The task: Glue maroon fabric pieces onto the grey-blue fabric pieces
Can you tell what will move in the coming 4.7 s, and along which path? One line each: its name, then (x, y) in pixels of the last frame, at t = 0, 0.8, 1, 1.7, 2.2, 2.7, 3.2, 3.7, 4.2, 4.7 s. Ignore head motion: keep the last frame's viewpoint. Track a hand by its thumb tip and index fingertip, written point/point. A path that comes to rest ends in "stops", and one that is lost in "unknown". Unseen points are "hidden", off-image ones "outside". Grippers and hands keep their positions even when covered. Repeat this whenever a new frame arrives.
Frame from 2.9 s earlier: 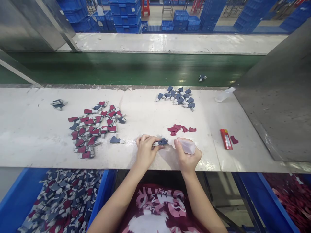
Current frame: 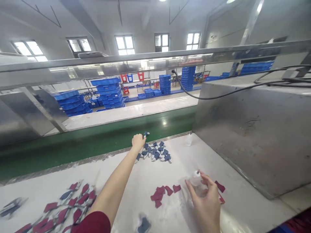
grey-blue fabric piece: (143, 225) (143, 225) (143, 225) (140, 219) (136, 232) (135, 232) outside (139, 231) (141, 230) outside
grey-blue fabric piece: (146, 135) (148, 158) (147, 175) stops
maroon fabric piece: (177, 188) (176, 189) (178, 188) outside outside outside outside stops
left hand: (146, 137)/(144, 135) (150, 159)/(149, 160) (143, 178)/(143, 175) (138, 230)/(137, 217) outside/(138, 229) outside/(135, 226) outside/(142, 227) outside/(140, 225) outside/(141, 229) outside/(143, 227)
right hand: (189, 181)/(202, 175) (176, 190)/(175, 187) (182, 191)/(175, 183) (142, 230)/(146, 222) outside/(141, 232) (141, 231)/(143, 229) (146, 229)/(139, 229) (143, 230)/(139, 218) (141, 232)/(140, 219) outside/(140, 226)

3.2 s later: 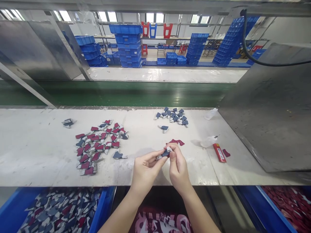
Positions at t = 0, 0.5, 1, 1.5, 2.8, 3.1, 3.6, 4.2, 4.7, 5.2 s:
translucent glue bottle: (208, 141) (208, 141) (208, 141) (208, 141) (208, 141) (208, 141) (208, 141) (214, 140) (196, 158) (186, 155)
grey-blue fabric piece: (166, 152) (165, 151) (165, 152) (163, 154) (166, 159) (163, 156) (143, 145) (125, 142) stops
grey-blue fabric piece: (164, 128) (164, 128) (164, 128) (164, 128) (164, 128) (164, 128) (164, 128) (165, 127) (157, 146) (162, 154)
maroon fabric piece: (168, 155) (166, 156) (165, 156) (164, 156) (166, 156) (164, 154) (144, 144) (125, 141) stops
left hand: (167, 159)/(166, 151) (166, 156)/(164, 149) (166, 157)/(164, 152) (165, 159)/(165, 152) (165, 154)/(165, 157) (164, 155)/(164, 155) (143, 146)/(143, 145) (162, 128)/(165, 127) (154, 145)/(154, 152) (161, 158)/(161, 152)
right hand: (172, 150)/(164, 150) (168, 151)/(163, 146) (165, 153)/(162, 148) (165, 152)/(162, 150) (165, 158)/(168, 155) (162, 159)/(163, 160) (170, 153)/(173, 149) (196, 147)/(207, 136) (186, 152)/(189, 147) (177, 151)/(178, 150)

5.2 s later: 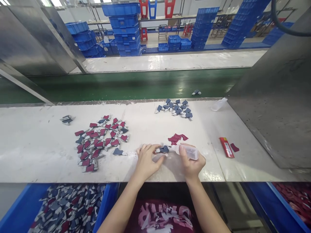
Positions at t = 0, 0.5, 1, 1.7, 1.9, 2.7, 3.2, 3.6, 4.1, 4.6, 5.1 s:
translucent glue bottle: (189, 152) (185, 151) (187, 151) (184, 153) (181, 152) (180, 151) (182, 151) (186, 149) (216, 136) (210, 134) (210, 134)
grey-blue fabric piece: (196, 93) (196, 93) (196, 93) (196, 93) (196, 93) (196, 93) (196, 93) (196, 93) (196, 93) (156, 90) hidden
left hand: (162, 154)/(162, 147) (163, 154)/(162, 151) (164, 154)/(162, 150) (164, 154)/(162, 151) (164, 154)/(162, 151) (165, 154)/(162, 151) (165, 154)/(162, 151) (164, 154)/(162, 151) (155, 115)/(153, 110) (155, 94)/(155, 90) (188, 93)/(186, 90)
right hand: (179, 147)/(180, 147) (177, 146)/(178, 146) (179, 145)/(179, 146) (177, 146)/(176, 150) (174, 147)/(173, 149) (172, 146)/(172, 147) (174, 146)/(173, 147) (179, 143)/(179, 145) (212, 134)/(225, 141) (204, 138)/(217, 138) (186, 136)/(183, 135)

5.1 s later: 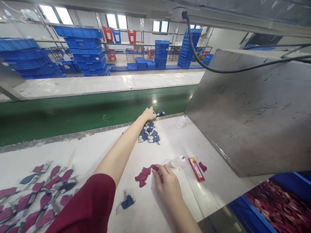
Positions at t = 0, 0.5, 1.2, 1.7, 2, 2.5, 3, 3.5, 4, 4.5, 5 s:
grey-blue fabric piece: (127, 202) (127, 202) (127, 202) (127, 200) (129, 208) (126, 211) (122, 214) (119, 221) (126, 226) outside (120, 217)
grey-blue fabric piece: (160, 113) (158, 114) (130, 160) (126, 168) stops
maroon fabric piece: (155, 168) (158, 160) (156, 164) (136, 201) (126, 221) (123, 224) (119, 227) outside outside (124, 229) (126, 219)
left hand: (155, 114)/(153, 111) (160, 118)/(157, 114) (127, 164)/(131, 158) (127, 210)/(128, 201) (127, 221)/(129, 208) (123, 225)/(124, 212) outside/(121, 214) outside/(117, 223) outside outside (117, 229)/(120, 213)
right hand: (156, 170)/(153, 168) (158, 178)/(154, 176) (157, 165)/(156, 164) (139, 206)/(137, 192) (130, 222)/(134, 209) (127, 226)/(132, 218) (124, 229)/(127, 222) (124, 232)/(120, 232) (126, 231)/(122, 221) outside/(116, 232) (120, 227)/(121, 211)

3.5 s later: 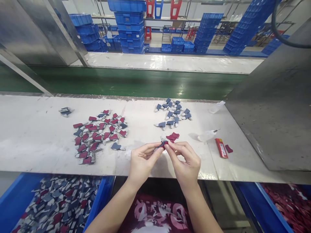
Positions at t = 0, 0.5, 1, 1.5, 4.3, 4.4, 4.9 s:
grey-blue fabric piece: (164, 143) (168, 147) (168, 149) (160, 146) (122, 137) stops
maroon fabric piece: (163, 146) (167, 151) (166, 149) (165, 147) (119, 138) stops
left hand: (164, 149)/(163, 143) (165, 155)/(167, 149) (163, 156)/(166, 151) (159, 149)/(161, 144) (126, 136)/(124, 130) (136, 134)/(134, 127) (160, 128)/(161, 126)

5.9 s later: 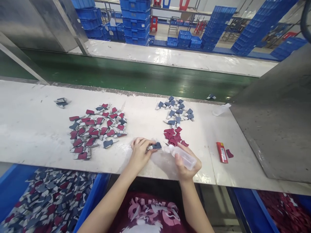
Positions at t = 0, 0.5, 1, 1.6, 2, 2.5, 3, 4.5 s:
translucent glue bottle: (184, 157) (176, 153) (177, 153) (179, 155) (173, 153) (172, 151) (199, 143) (204, 140)
grey-blue fabric piece: (211, 97) (211, 97) (211, 97) (211, 97) (211, 97) (211, 97) (211, 97) (172, 103)
left hand: (155, 148)/(155, 145) (154, 147)/(156, 145) (155, 147)/(156, 145) (156, 148)/(156, 145) (155, 147)/(156, 145) (155, 148)/(156, 145) (156, 150)/(155, 143) (165, 113)/(168, 107)
right hand: (176, 153)/(178, 145) (168, 149)/(169, 144) (171, 148)/(171, 144) (172, 150)/(172, 147) (166, 149)/(166, 146) (166, 148)/(166, 144) (194, 143)/(203, 140) (192, 148)/(187, 141)

